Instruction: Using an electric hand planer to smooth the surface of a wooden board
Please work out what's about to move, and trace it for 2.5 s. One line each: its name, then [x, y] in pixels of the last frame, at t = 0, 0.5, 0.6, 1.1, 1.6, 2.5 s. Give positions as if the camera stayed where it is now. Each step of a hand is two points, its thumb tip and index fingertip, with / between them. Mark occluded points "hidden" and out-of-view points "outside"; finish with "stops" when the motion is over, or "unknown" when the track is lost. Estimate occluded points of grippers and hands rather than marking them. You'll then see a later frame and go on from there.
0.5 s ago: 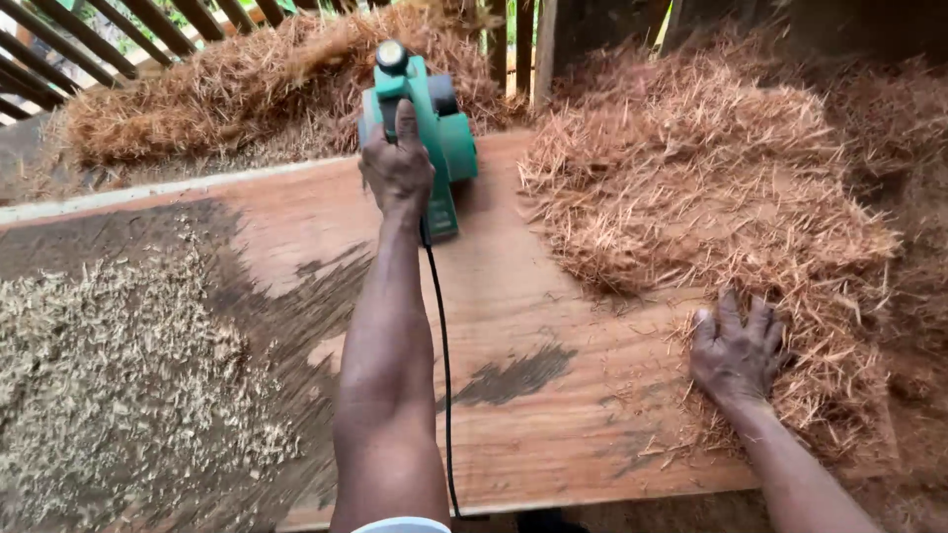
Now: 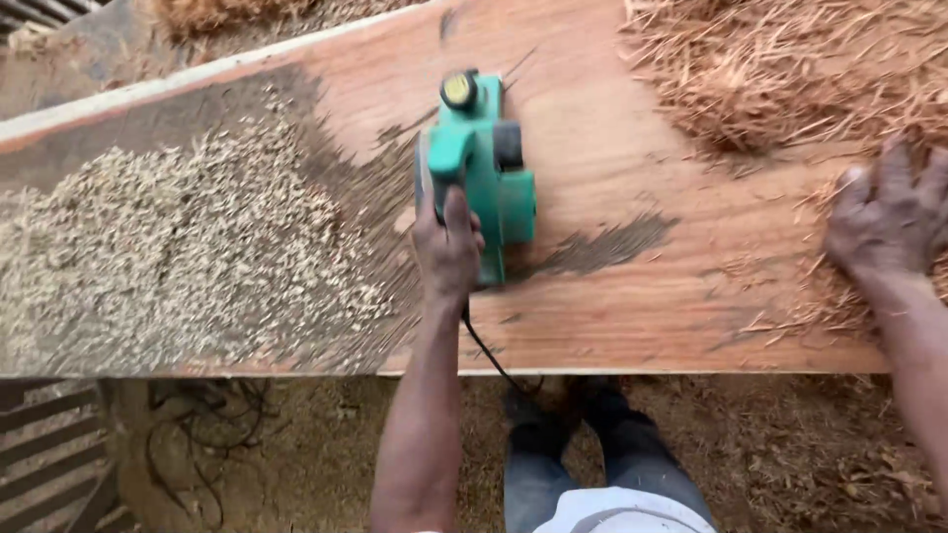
green electric hand planer: [474, 175] [439, 411] [435, 386] [402, 225] [357, 22] [410, 365]
left hand: [453, 193]/[466, 203] [422, 472]/[443, 460] [419, 446]/[437, 434] [379, 262]/[401, 280] outside/[356, 48] [393, 412]/[411, 414]
right hand: [858, 170]/[898, 135] [681, 147]/[707, 126] [599, 146]/[617, 118] [560, 147]/[573, 105] [555, 146]/[580, 109] [560, 140]/[578, 106]

